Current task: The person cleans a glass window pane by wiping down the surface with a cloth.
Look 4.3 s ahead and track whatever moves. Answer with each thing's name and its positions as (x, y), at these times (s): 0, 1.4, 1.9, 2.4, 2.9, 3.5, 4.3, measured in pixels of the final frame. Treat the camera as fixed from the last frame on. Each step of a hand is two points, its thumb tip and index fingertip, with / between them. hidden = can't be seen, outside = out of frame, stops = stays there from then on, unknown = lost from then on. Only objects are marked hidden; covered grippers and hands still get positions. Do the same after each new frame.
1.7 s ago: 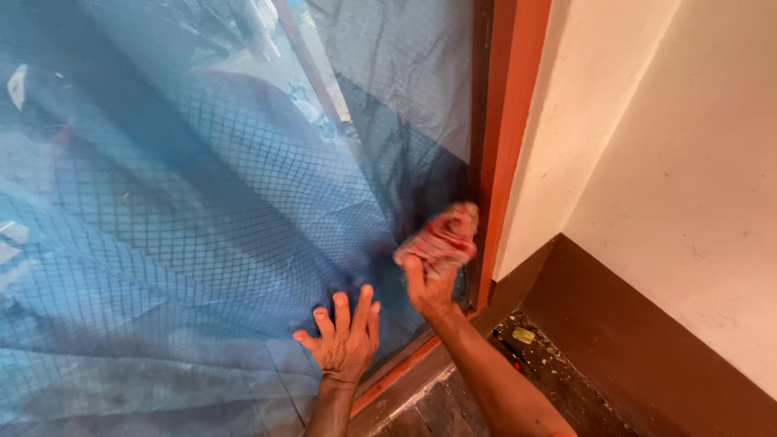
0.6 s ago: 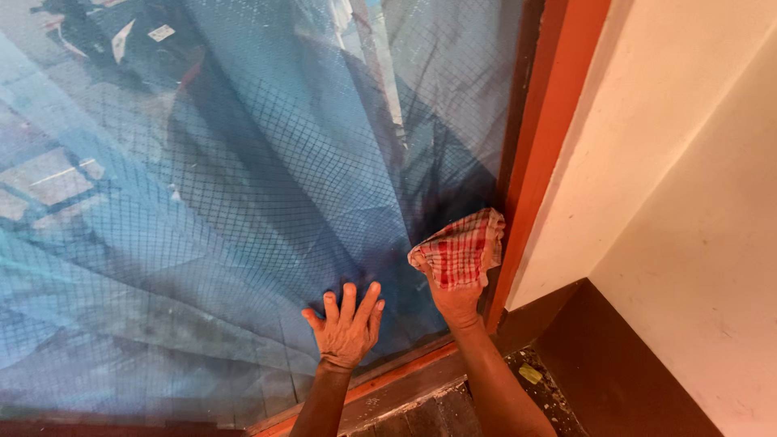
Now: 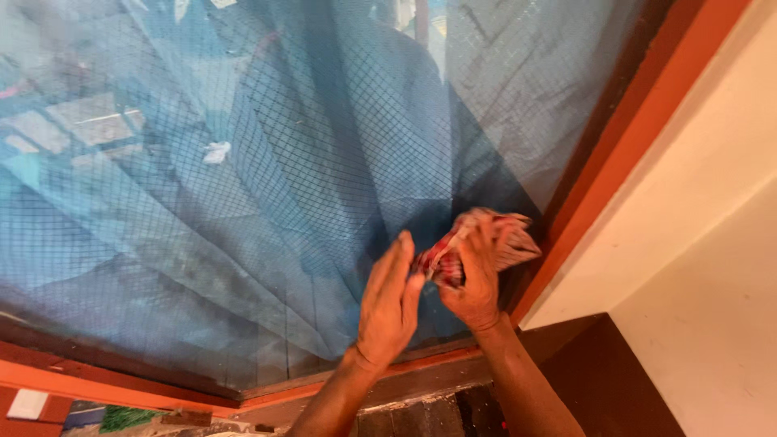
red and white checkered cloth: (478, 248) (453, 226) (450, 264) (503, 240) (499, 218) (486, 268) (481, 238)
left hand: (419, 278)/(407, 244) (407, 246)/(411, 225) (385, 273)/(374, 251) (389, 275)/(371, 255) (384, 275)/(365, 259) (385, 274)/(366, 259) (388, 266)/(371, 250)
right hand: (442, 265)/(459, 235) (428, 246)/(421, 239) (415, 273)/(450, 249) (481, 236)/(540, 221) (458, 229)/(507, 206) (460, 265)/(505, 249) (453, 245)/(485, 218)

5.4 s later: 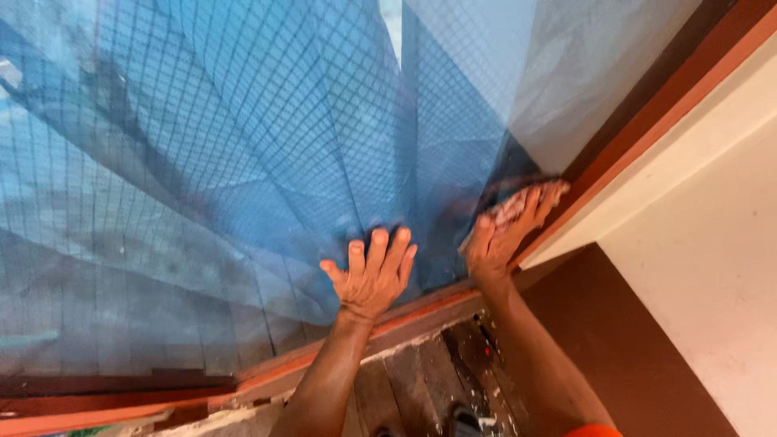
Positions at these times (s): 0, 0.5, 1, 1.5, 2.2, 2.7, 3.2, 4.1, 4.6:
red and white checkered cloth: (512, 209) (503, 236) (516, 203) (508, 237) (478, 289) (522, 234) (534, 191) (480, 282) (541, 207)
left hand: (413, 247)/(403, 226) (405, 271)/(389, 255) (419, 263)/(401, 243) (429, 267)/(415, 244) (434, 262)/(427, 240) (431, 262)/(423, 241) (434, 266)/(425, 241) (436, 260)/(427, 238) (439, 259)/(430, 237)
right hand: (486, 219)/(537, 191) (469, 248)/(513, 217) (470, 219)/(515, 187) (476, 243)/(515, 219) (457, 288)/(488, 270) (498, 233)/(533, 211) (512, 183)/(540, 163) (456, 283)/(481, 268) (512, 210)/(551, 185)

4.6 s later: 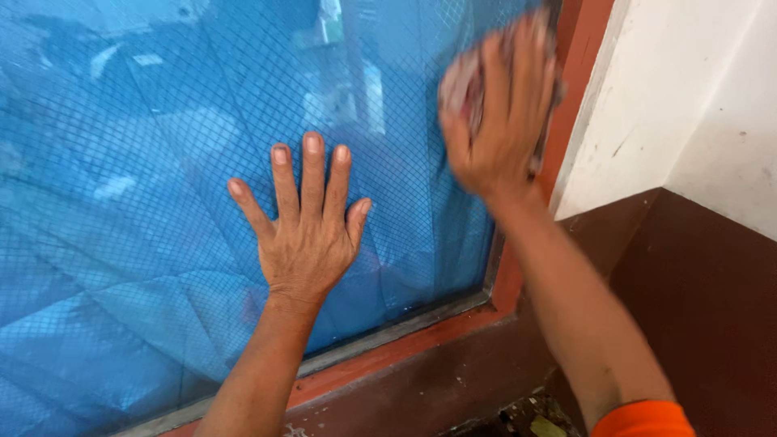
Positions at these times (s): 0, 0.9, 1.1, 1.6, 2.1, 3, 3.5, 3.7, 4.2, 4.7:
red and white checkered cloth: (495, 87) (471, 273) (475, 236) (500, 12) (481, 235) (484, 91) (472, 233) (467, 270) (474, 142) (457, 220)
left hand: (367, 196)/(339, 145) (370, 196)/(342, 144) (369, 192)/(344, 142) (371, 200)/(344, 149) (371, 199)/(342, 149) (373, 203)/(346, 156) (322, 234)/(296, 188) (323, 236)/(294, 191) stops
right hand: (458, 106)/(499, 40) (437, 286)/(466, 251) (445, 242)/(474, 205) (457, 23)/outside (443, 245)/(478, 207) (437, 102)/(478, 43) (433, 242)/(467, 204) (432, 281)/(465, 248) (439, 142)/(471, 96) (422, 223)/(457, 186)

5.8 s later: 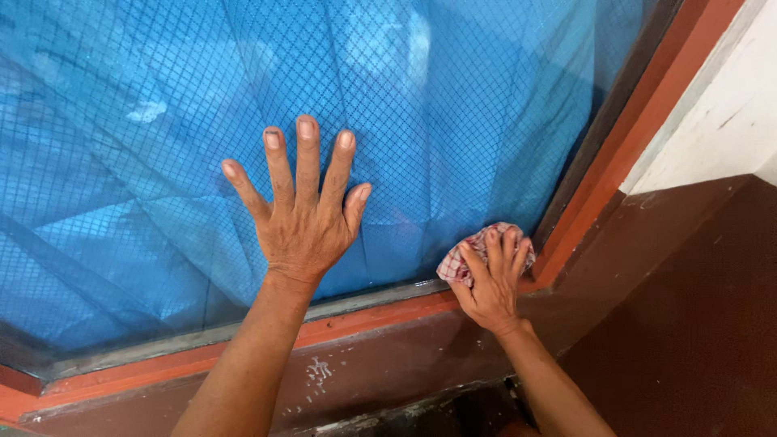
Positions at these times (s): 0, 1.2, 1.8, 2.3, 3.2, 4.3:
red and white checkered cloth: (486, 255) (489, 252) (491, 251) (491, 250) (500, 245) (503, 240)
right hand: (452, 276)/(464, 244) (450, 265)/(483, 235) (448, 262)/(488, 233) (452, 261)/(488, 234) (464, 245)/(499, 224) (483, 249)/(508, 215)

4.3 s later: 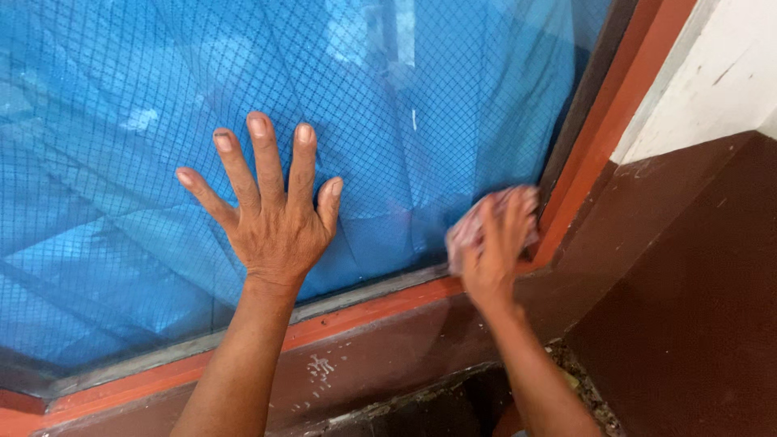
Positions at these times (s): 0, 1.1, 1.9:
red and white checkered cloth: (490, 227) (508, 190) (470, 252)
right hand: (471, 237)/(495, 201) (484, 184)/(535, 151) (480, 234)/(505, 227)

